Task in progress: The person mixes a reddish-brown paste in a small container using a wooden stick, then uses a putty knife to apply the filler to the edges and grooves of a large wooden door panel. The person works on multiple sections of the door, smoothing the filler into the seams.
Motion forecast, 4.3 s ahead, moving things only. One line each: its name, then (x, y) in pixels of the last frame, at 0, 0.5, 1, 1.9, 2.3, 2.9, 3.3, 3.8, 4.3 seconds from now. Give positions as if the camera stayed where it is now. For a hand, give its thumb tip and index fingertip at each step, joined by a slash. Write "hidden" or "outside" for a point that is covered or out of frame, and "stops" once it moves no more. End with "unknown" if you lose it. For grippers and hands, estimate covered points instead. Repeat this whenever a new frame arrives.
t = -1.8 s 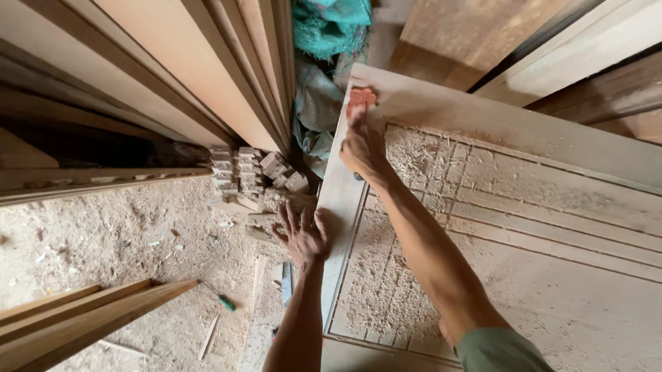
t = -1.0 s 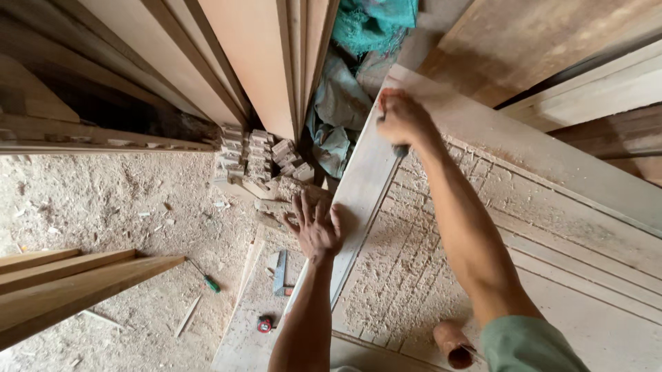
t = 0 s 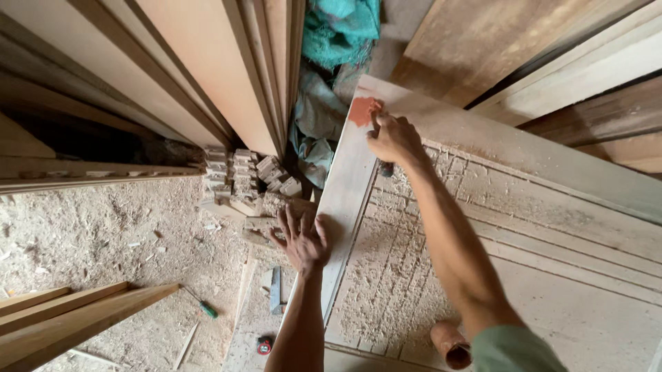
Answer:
putty knife with filler-coated blade: (381, 139) (381, 130) (394, 127) (378, 98) (402, 115) (443, 140) outside outside outside
left hand: (320, 208)/(311, 197) (319, 209)/(310, 195) (321, 213)/(308, 201) (322, 211)/(309, 200) (319, 210)/(308, 198) (322, 204)/(309, 195) (337, 207)/(319, 191) outside outside
right hand: (362, 136)/(372, 131) (372, 139)/(364, 128) (393, 127)/(388, 132) (360, 101)/(357, 105) (373, 105)/(379, 114) (445, 140)/(434, 141) outside outside outside

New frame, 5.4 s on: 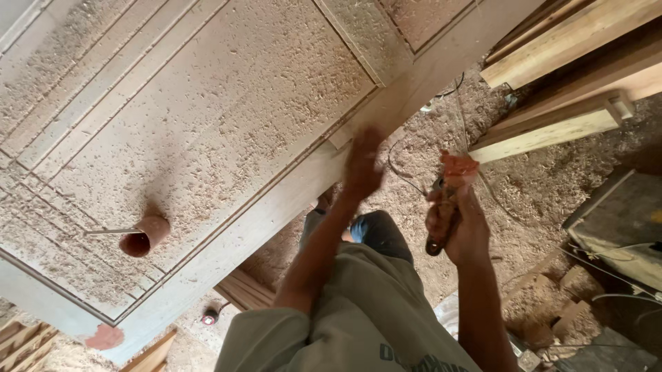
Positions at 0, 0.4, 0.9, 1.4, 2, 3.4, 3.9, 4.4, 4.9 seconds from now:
putty knife with filler-coated blade: (449, 198) (403, 189) (395, 132) (476, 96) (438, 102) (415, 90) (429, 84) (411, 95) (409, 82)
left hand: (398, 141)/(387, 116) (281, 205)/(267, 193) (385, 184)/(380, 170) (425, 42)/(417, 32) outside (355, 139)/(361, 93) stops
right hand: (469, 189)/(446, 187) (411, 173)/(396, 173) (399, 105)/(388, 101) (483, 71)/(466, 67) (436, 74)/(422, 80) (406, 90)/(408, 75) (411, 76)/(410, 65) (400, 87)/(400, 76) (397, 89)/(391, 84)

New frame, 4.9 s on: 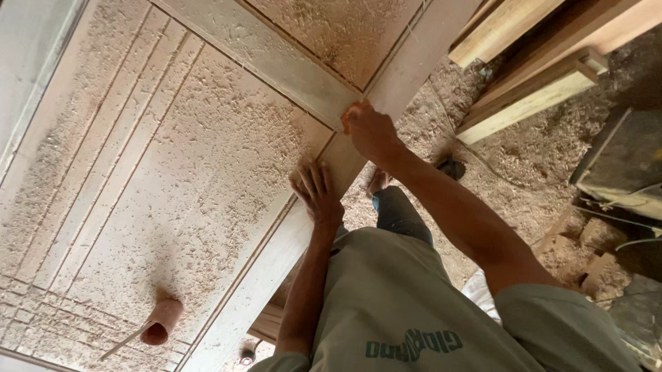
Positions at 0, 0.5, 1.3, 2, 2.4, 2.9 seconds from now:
putty knife with filler-coated blade: (364, 120) (375, 119) (416, 129) (540, 27) (471, 28) (418, 61)
left hand: (330, 184)/(321, 144) (334, 182)/(322, 141) (368, 173)/(328, 138) (440, 78)/(412, 50) (452, 80)/(439, 62) (399, 118)/(398, 107)
right hand: (355, 130)/(348, 125) (364, 116)/(359, 110) (412, 124)/(399, 121) (553, 5)/(528, 15) (477, 4)/(459, 24) (415, 71)/(399, 59)

